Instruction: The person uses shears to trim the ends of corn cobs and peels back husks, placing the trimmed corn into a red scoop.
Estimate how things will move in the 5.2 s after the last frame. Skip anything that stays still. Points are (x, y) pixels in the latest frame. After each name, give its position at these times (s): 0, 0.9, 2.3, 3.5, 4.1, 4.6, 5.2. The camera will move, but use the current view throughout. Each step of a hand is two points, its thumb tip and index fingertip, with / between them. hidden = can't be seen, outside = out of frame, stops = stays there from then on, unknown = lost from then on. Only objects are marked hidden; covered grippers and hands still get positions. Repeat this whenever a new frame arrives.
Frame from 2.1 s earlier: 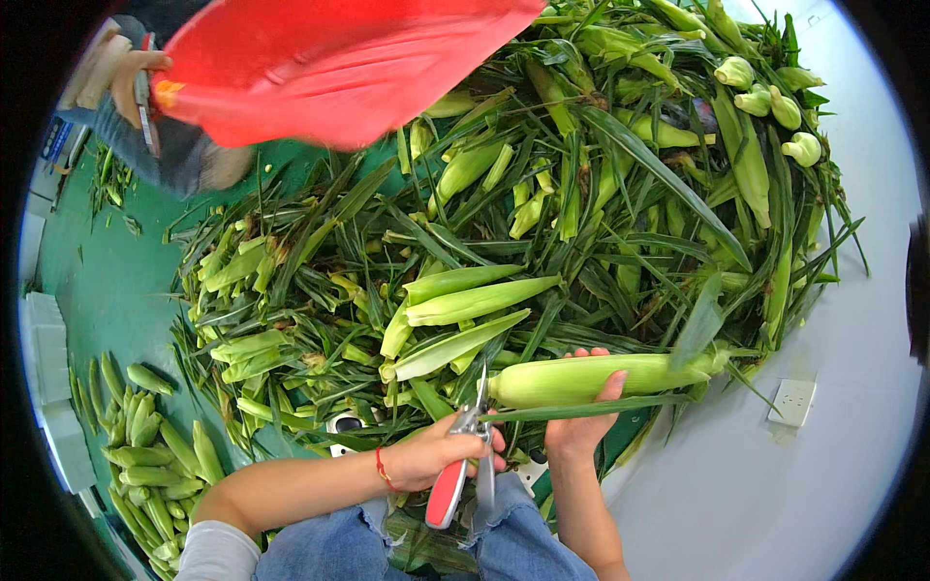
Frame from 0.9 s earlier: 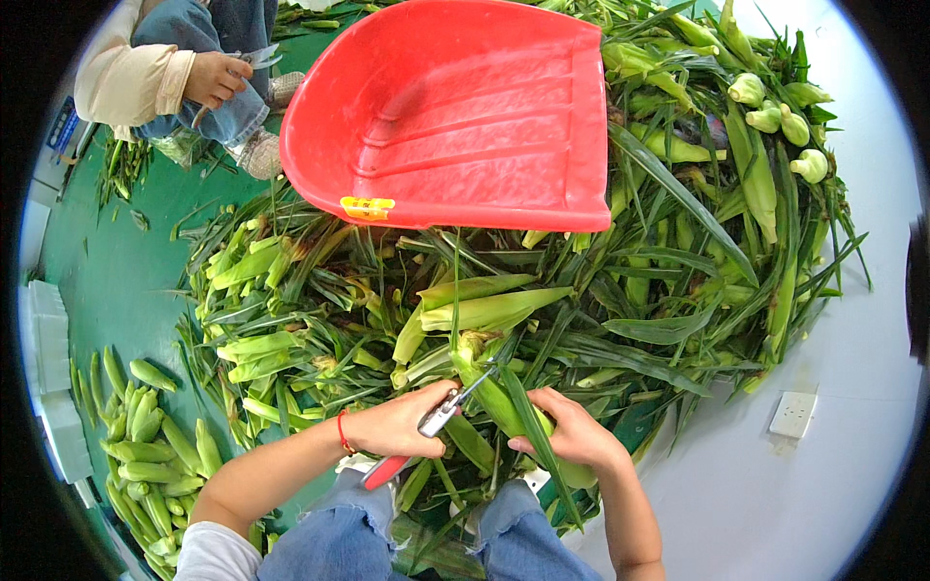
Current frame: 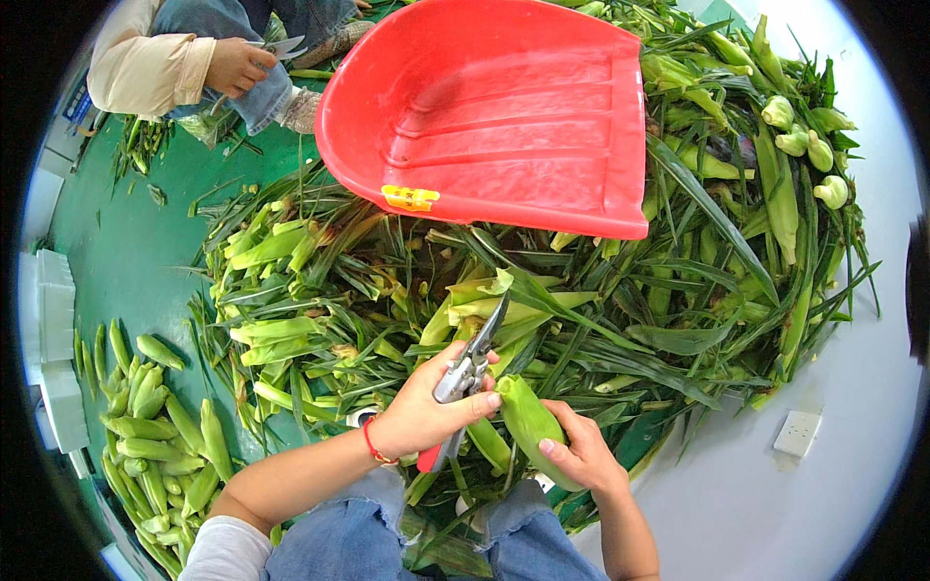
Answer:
red-handled pruning shears: (459, 381) (436, 364) (450, 357) (440, 362) (449, 348) (465, 370) (461, 360)
ear of corn in green husk: (535, 428) (536, 417) (514, 400) (517, 385) (493, 397) (529, 410) (503, 387)
left hand: (497, 400)/(492, 363) (457, 392)/(461, 350) (462, 387)/(479, 337) (445, 414)/(469, 354) (481, 378)/(481, 332) (492, 394)/(493, 351) (501, 420)/(466, 350)
right hand: (536, 445)/(535, 404) (539, 424)/(542, 389) (484, 443)/(486, 377) (555, 342)/(519, 340) (506, 363)/(497, 362) (556, 356)/(519, 363) (556, 362)/(530, 348)

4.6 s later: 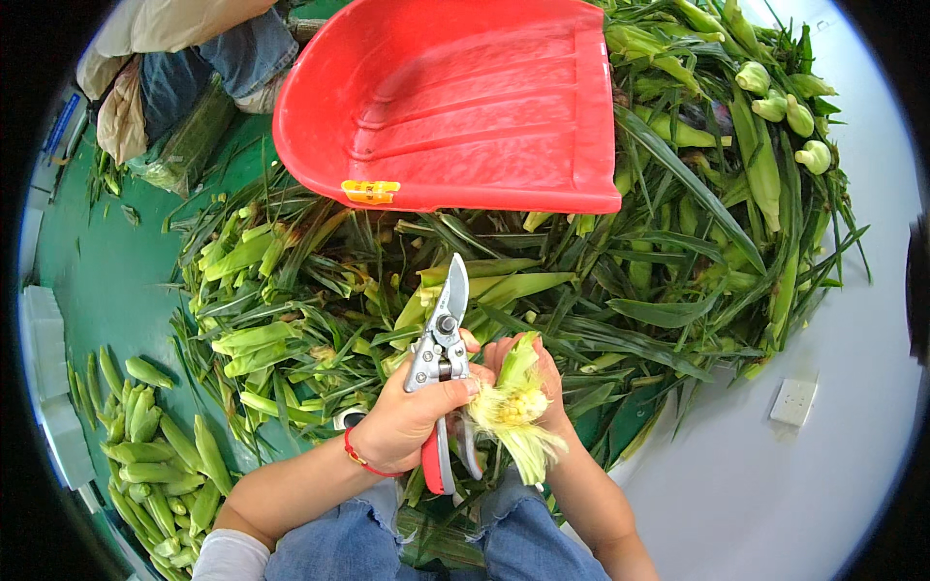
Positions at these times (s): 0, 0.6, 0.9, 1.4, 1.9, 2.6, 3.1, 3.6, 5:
red-handled pruning shears: (442, 363) (436, 353) (398, 326) (424, 358) (412, 365) (390, 347) (391, 347) (382, 350) (434, 369)
ear of corn in green husk: (511, 399) (482, 379) (464, 386) (477, 401) (476, 409) (441, 397) (446, 399) (469, 375) (484, 353)
left hand: (470, 386)/(469, 341) (482, 413)/(441, 343) (440, 361)/(426, 318) (452, 399)/(448, 350) (438, 398)/(438, 353) (398, 358)/(425, 319) (397, 359)/(424, 324) (424, 361)/(413, 324) (470, 421)/(436, 357)
right hand: (537, 341)/(499, 350) (536, 348)/(508, 335) (534, 345)/(502, 331) (483, 392)/(497, 352) (599, 351)/(587, 354) (480, 364)/(490, 365) (507, 357)/(510, 358) (433, 451)/(486, 327) (547, 340)/(511, 323)

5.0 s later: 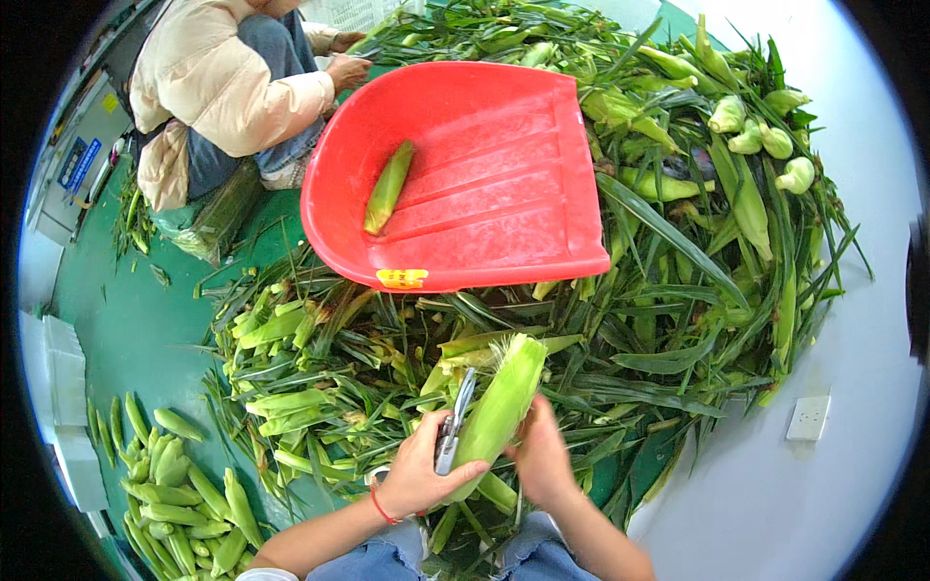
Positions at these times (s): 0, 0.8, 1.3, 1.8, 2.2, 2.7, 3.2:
red-handled pruning shears: (452, 428) (369, 384) (406, 450) (404, 468) (442, 467) (434, 487) (293, 447)
ear of corn in green husk: (497, 413) (476, 478) (515, 193) (387, 209) stops
bunch of loose corn husks and leaves: (491, 353) (491, 353) (491, 353) (491, 353) (495, 363) (439, 311) (462, 305)
left hand: (485, 471)/(454, 418) (383, 379)/(381, 355) (411, 445)/(428, 424) (424, 494)/(409, 437) (445, 497)/(443, 437) (452, 495)/(435, 461) (320, 454)/(288, 430)
right hand: (550, 397)/(520, 385) (482, 455)/(464, 453) (532, 256)/(531, 179) (542, 320)/(544, 287) (521, 431)/(558, 423) (443, 391)/(459, 372) (474, 453)/(507, 421)

